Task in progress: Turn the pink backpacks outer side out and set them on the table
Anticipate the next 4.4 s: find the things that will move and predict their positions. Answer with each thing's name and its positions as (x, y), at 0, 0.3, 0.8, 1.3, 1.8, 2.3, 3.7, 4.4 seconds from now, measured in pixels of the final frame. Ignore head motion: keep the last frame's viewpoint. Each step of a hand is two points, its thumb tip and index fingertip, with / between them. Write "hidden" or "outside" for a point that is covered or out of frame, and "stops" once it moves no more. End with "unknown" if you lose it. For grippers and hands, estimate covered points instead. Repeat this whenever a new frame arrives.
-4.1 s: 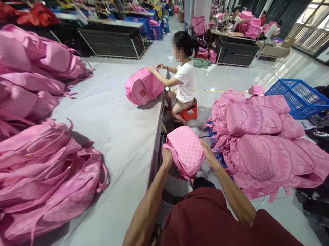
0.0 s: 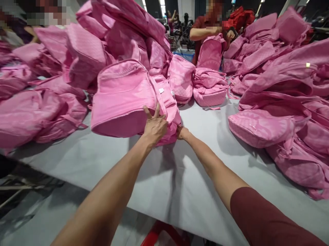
pink checkered backpack: (126, 99) (129, 108) (193, 184) outside hidden hidden hidden hidden
pink backpack with red label: (169, 113) (178, 118) (277, 214) outside stops
right hand: (176, 135)/(174, 128) (181, 148)/(180, 143) unknown

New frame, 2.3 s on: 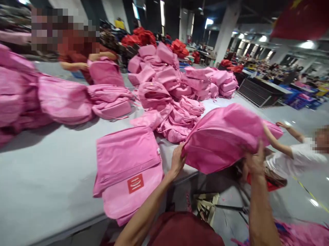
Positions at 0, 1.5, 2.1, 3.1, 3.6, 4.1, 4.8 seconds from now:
pink checkered backpack: (224, 139) (205, 148) (207, 148) (209, 154) (199, 168) (231, 210) (258, 216)
left hand: (189, 152)/(187, 145) (197, 163)/(199, 160) (199, 166)/(202, 160) (189, 180)/(190, 186) unknown
right hand: (234, 150)/(247, 140) (211, 146)/(218, 142) (213, 147)/(219, 143) (231, 147)/(237, 142) (210, 158)/(210, 148) (260, 223)/(257, 214) (283, 218)/(283, 234)

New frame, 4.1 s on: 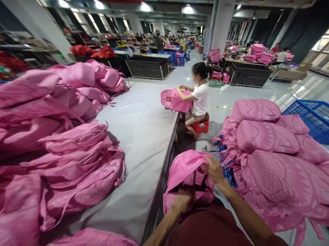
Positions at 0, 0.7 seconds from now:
pink checkered backpack: (188, 180) (204, 157)
right hand: (202, 164)/(201, 159) (211, 141)/(217, 147)

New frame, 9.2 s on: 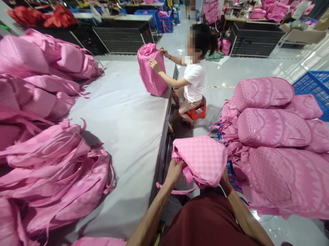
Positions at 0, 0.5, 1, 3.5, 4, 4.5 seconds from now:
pink checkered backpack: (200, 161) (197, 160) (195, 163) (267, 128) hidden hidden
pink backpack with red label: (100, 243) (100, 243) (100, 243) (100, 243) (100, 243) outside

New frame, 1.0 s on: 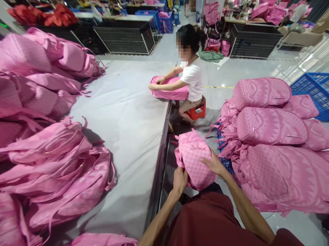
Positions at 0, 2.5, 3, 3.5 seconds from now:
pink checkered backpack: (196, 159) (266, 126) hidden hidden
pink backpack with red label: (103, 241) (103, 241) (103, 241) outside
right hand: (204, 155)/(206, 146) (306, 104)/(306, 107) unknown

